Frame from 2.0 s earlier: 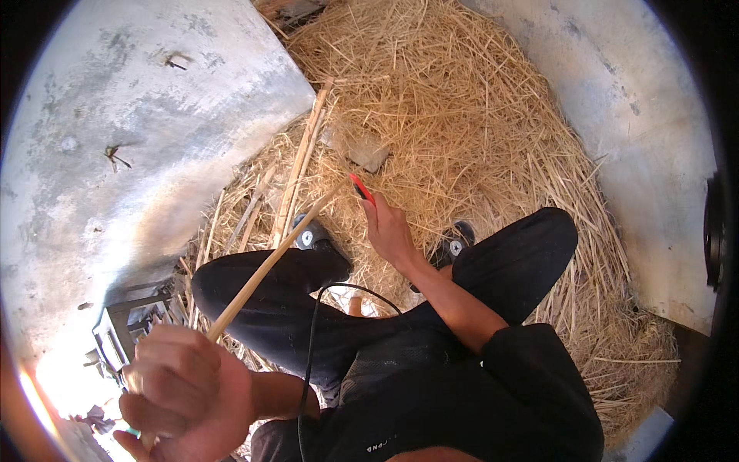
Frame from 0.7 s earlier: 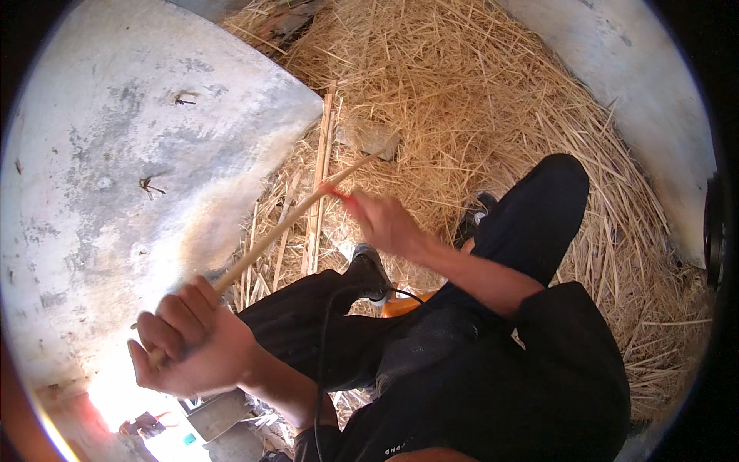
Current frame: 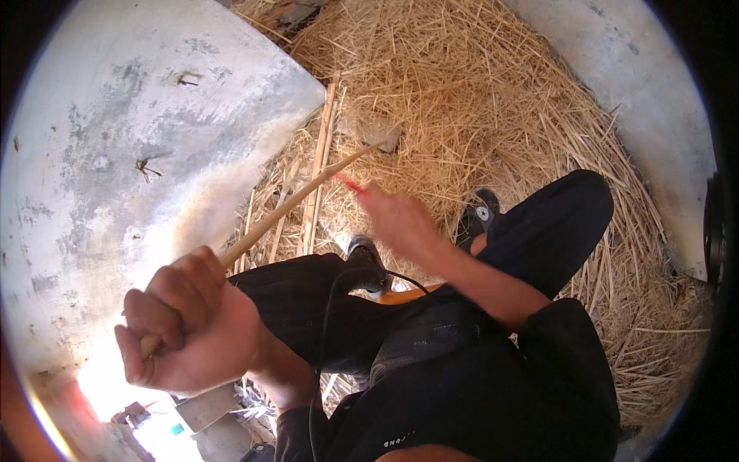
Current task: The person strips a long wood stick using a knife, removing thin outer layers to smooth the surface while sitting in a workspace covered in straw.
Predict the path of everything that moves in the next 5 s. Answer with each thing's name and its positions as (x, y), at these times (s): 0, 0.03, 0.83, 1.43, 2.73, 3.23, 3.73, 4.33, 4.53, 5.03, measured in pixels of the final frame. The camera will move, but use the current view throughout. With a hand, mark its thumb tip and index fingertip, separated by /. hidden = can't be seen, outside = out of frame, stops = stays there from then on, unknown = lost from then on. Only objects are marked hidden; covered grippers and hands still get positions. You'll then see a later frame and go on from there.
long thin wooden stick: (281, 213) (279, 219) (242, 261) (242, 257) (243, 252) (240, 253) (225, 261) (227, 290) (236, 297) (254, 280)
red-handled knife: (348, 181) (366, 176) (368, 197) (335, 188) (348, 171) (339, 222) (343, 209) (312, 238) (340, 210) (342, 223)
left hand: (121, 332)/(181, 344) (123, 339)/(185, 348) (137, 362)/(190, 364) (140, 354)/(182, 358) (147, 362)/(196, 361) (155, 372)/(200, 367) (145, 363)/(196, 362) (154, 398)/(215, 373) (165, 404)/(224, 380) (169, 397)/(226, 379)
right hand: (370, 208)/(383, 204) (376, 202)/(388, 199) (374, 211)/(363, 187) (358, 196)/(366, 211) (358, 187)/(368, 204) (351, 219)/(363, 230) (353, 232)/(356, 229) (334, 253)/(351, 256) (349, 238)/(370, 246) (364, 241)/(367, 254)

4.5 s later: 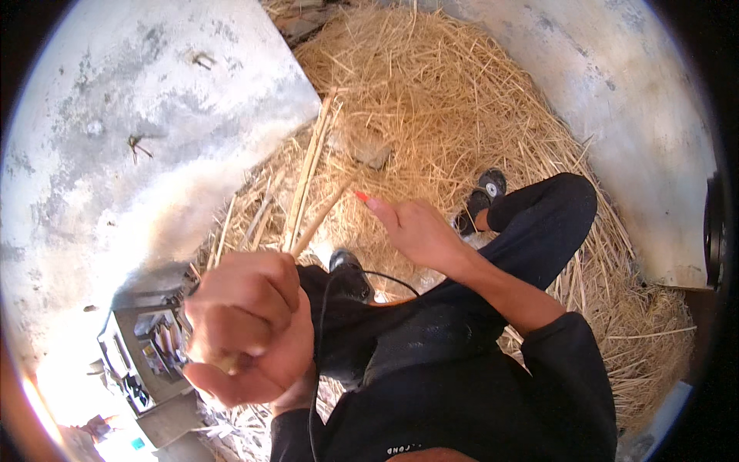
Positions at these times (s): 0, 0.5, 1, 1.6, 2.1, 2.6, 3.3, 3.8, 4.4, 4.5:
long thin wooden stick: (312, 229) (323, 220) (310, 213) (315, 209) (336, 215) (332, 214) (326, 202) (332, 208) (322, 211) (321, 214)
red-handled knife: (361, 196) (363, 208) (342, 187) (374, 169) (358, 170) (374, 185) (354, 170) (332, 222) (335, 207) (323, 224)
left hand: (181, 381)/(265, 350) (195, 366)/(265, 350) (165, 339)/(226, 342) (162, 339)/(216, 342) (204, 357)/(251, 352) (193, 354)/(244, 349) (161, 335)/(208, 307) (160, 368)/(212, 319) (138, 341)/(204, 319) (146, 345)/(211, 327)
right hand: (370, 222)/(384, 235) (387, 224)/(382, 242) (370, 200)/(370, 214) (377, 178)/(385, 203) (378, 183)/(371, 177) (378, 193)/(381, 192) (375, 195)/(375, 196) (359, 223)/(363, 231) stops

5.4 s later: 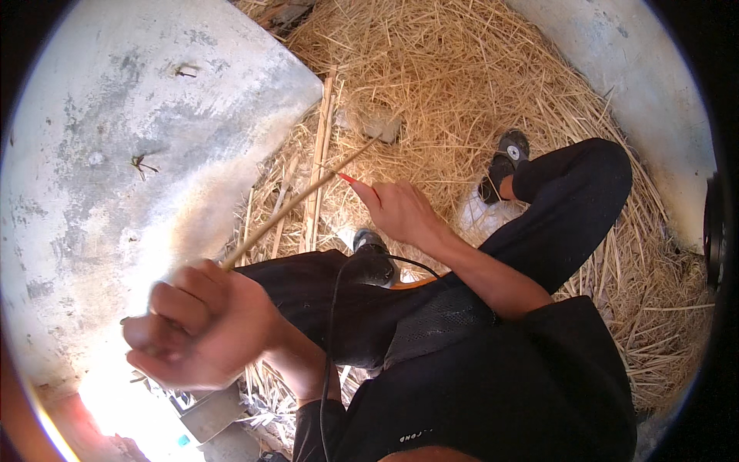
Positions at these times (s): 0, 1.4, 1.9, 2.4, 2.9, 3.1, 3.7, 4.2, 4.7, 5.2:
long thin wooden stick: (283, 213) (279, 198) (268, 209) (272, 212) (272, 206) (271, 204) (267, 200) (263, 220) (263, 215) (269, 213)
red-handled knife: (345, 178) (344, 170) (353, 150) (345, 178) (387, 179) (347, 174) (365, 168) (357, 169) (371, 170) (388, 152)
left hand: (124, 345)/(175, 337) (104, 322)/(163, 325) (110, 324)/(160, 325) (113, 327)/(163, 330) (112, 322)/(166, 330) (110, 315)/(161, 325) (104, 299)/(143, 319) (136, 306)/(139, 304) (120, 314)/(158, 335) (116, 321)/(160, 338)
right hand: (361, 189)/(383, 211) (360, 180)/(377, 192) (374, 167)/(382, 175) (352, 182)/(372, 195) (383, 176)/(392, 189) (371, 177)/(383, 198) (369, 179)/(377, 193) (374, 168)/(382, 188) (374, 165)/(383, 182) (387, 162)/(395, 164)

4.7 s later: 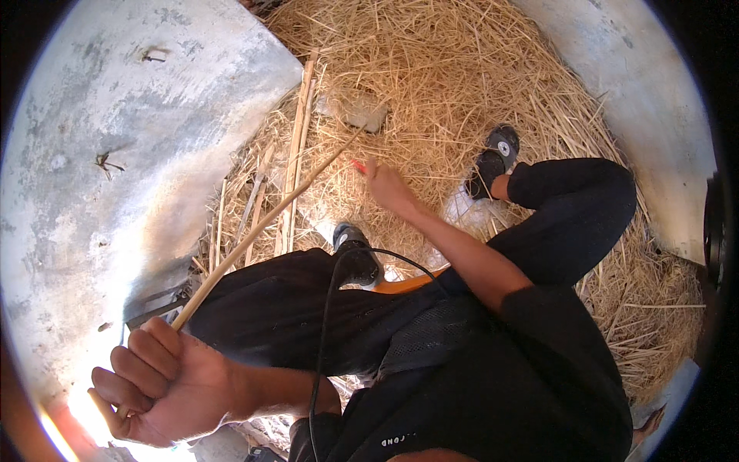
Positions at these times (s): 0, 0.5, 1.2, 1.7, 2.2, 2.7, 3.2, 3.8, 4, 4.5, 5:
long thin wooden stick: (246, 243) (253, 239) (253, 240) (245, 237) (253, 236) (270, 240) (280, 235) (281, 223) (278, 221) (262, 239) (265, 244)
red-handled knife: (359, 166) (377, 147) (373, 164) (328, 174) (327, 177) (361, 160) (376, 136) (352, 144) (394, 143) (348, 155) (339, 173)
left hand: (101, 387)/(148, 404) (100, 396)/(151, 408) (98, 394)/(151, 405) (84, 377)/(138, 391) (87, 389)/(145, 399) (98, 408)/(160, 413) (98, 413)/(164, 416) (87, 399)/(150, 408) (89, 393)/(149, 404) (94, 392)/(155, 402) (94, 398)/(154, 407)
right hand: (362, 162)/(371, 180) (376, 158)/(383, 160) (374, 166)/(381, 167) (343, 169)/(357, 187) (356, 174)/(364, 180) (366, 167)/(375, 173) (387, 147)/(389, 155) (372, 153)/(371, 158) (396, 149)/(396, 151) (364, 166)/(369, 174) (348, 178)/(356, 184)

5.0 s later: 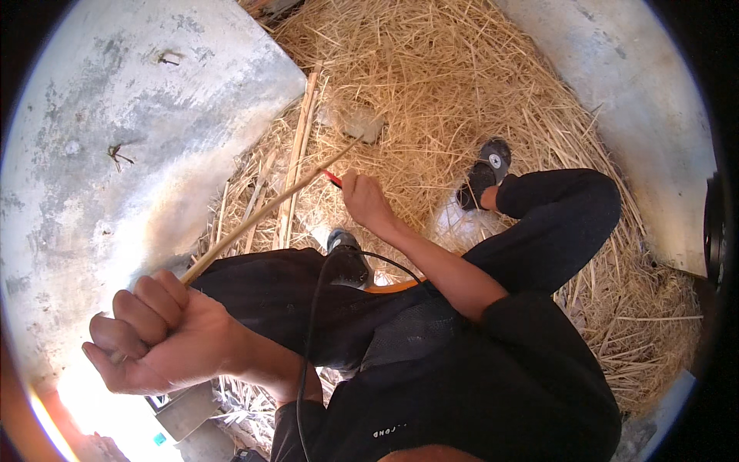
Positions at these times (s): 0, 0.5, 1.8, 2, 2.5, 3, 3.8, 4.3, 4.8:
long thin wooden stick: (254, 219) (253, 218) (234, 233) (227, 233) (234, 247) (245, 221) (247, 220) (251, 223) (247, 215)
red-handled knife: (331, 177) (360, 154) (333, 173) (337, 169) (326, 176) (339, 172) (346, 174) (338, 160) (379, 139)
left hand: (88, 333)/(140, 350) (87, 346)/(145, 354) (93, 345)/(148, 357) (93, 345)/(146, 353) (96, 359)/(151, 365) (90, 340)/(147, 357) (87, 336)/(137, 346) (88, 336)/(141, 349) (81, 332)/(132, 339)
right hand: (340, 182)/(347, 188) (363, 166)/(369, 169) (339, 182)/(346, 186) (342, 179)/(351, 190) (338, 186)/(354, 203) (340, 179)/(353, 194) (349, 173)/(364, 196) (341, 168)/(357, 192) (382, 146)/(388, 167)

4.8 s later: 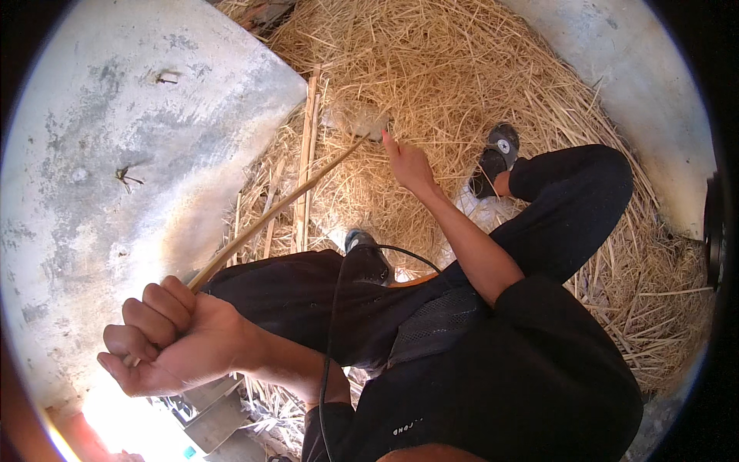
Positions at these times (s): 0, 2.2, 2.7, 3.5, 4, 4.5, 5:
long thin wooden stick: (261, 222) (245, 177) (235, 182) (236, 183) (231, 197) (225, 221) (244, 270)
red-handled knife: (386, 135) (352, 129) (385, 143) (368, 130) (348, 122) (314, 217) (343, 200)
left hand: (102, 351)/(154, 354) (64, 285)/(85, 269) (85, 300)/(94, 274) (67, 278)/(96, 289) (73, 315)/(122, 323) (93, 334)/(146, 347) (139, 401)/(198, 374)
right hand: (390, 142)/(398, 163) (368, 135)/(376, 140) (388, 144)/(398, 150) (379, 137)/(385, 140) (363, 137)/(365, 133) (331, 227)/(336, 223) (361, 225)/(376, 223)

